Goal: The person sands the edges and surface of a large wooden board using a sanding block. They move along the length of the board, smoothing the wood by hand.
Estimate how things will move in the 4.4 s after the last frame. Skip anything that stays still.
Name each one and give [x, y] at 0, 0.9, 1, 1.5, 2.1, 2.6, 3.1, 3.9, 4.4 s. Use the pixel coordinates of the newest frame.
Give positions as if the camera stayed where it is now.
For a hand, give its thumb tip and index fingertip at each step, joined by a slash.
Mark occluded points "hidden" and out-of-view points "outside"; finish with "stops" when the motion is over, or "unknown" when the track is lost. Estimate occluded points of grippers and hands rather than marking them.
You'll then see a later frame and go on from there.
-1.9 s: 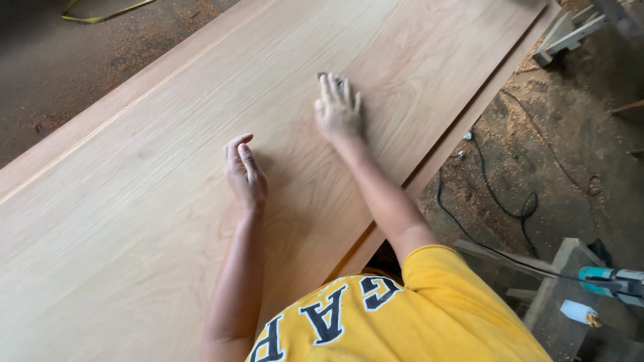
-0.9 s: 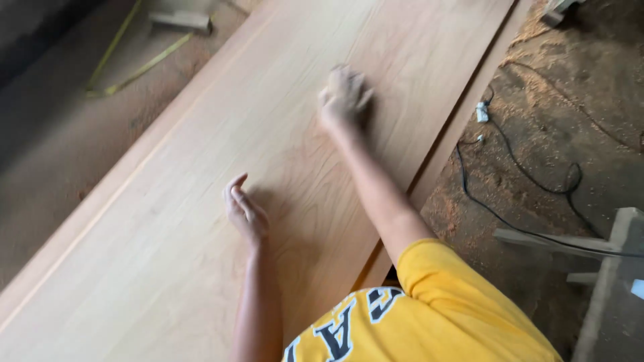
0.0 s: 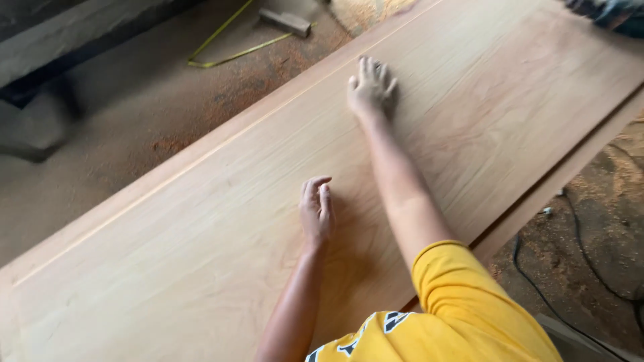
small dark brown sanding block: [371, 67] [402, 101] [376, 132] [406, 181] [348, 197] [168, 272] [218, 280] [148, 357] outside
left hand: [323, 187]/[329, 181] [310, 189]/[325, 176] [311, 192]/[326, 180] [309, 192]/[328, 181] [339, 200]/[340, 184] [227, 253]/[180, 258] [285, 292]/[236, 276] [221, 316]/[153, 338] outside
right hand: [346, 81]/[355, 64] [376, 125]/[386, 100] [360, 158]/[363, 133] [384, 205]/[391, 181] [347, 221]/[345, 186] [433, 151]/[426, 142] [429, 153]/[422, 147] [430, 155]/[421, 150] [438, 156]/[430, 150]

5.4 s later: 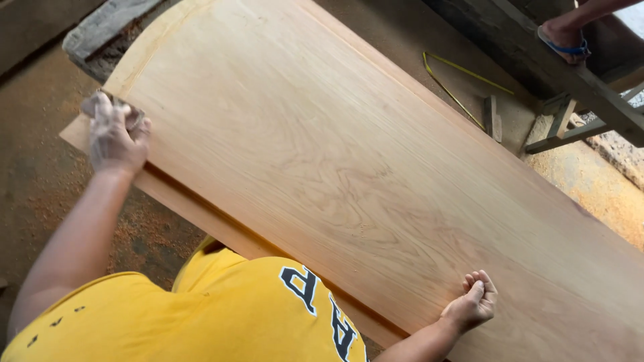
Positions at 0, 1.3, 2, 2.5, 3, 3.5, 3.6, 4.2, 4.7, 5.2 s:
left hand: [148, 120]/[130, 109] [180, 105]/[158, 104] [324, 243]/[341, 207] [248, 147]/[239, 105] [239, 125]/[219, 95] [298, 152]/[298, 116] [311, 182]/[322, 144] [294, 124]/[292, 90] [273, 84]/[266, 47] [379, 213]/[400, 179]

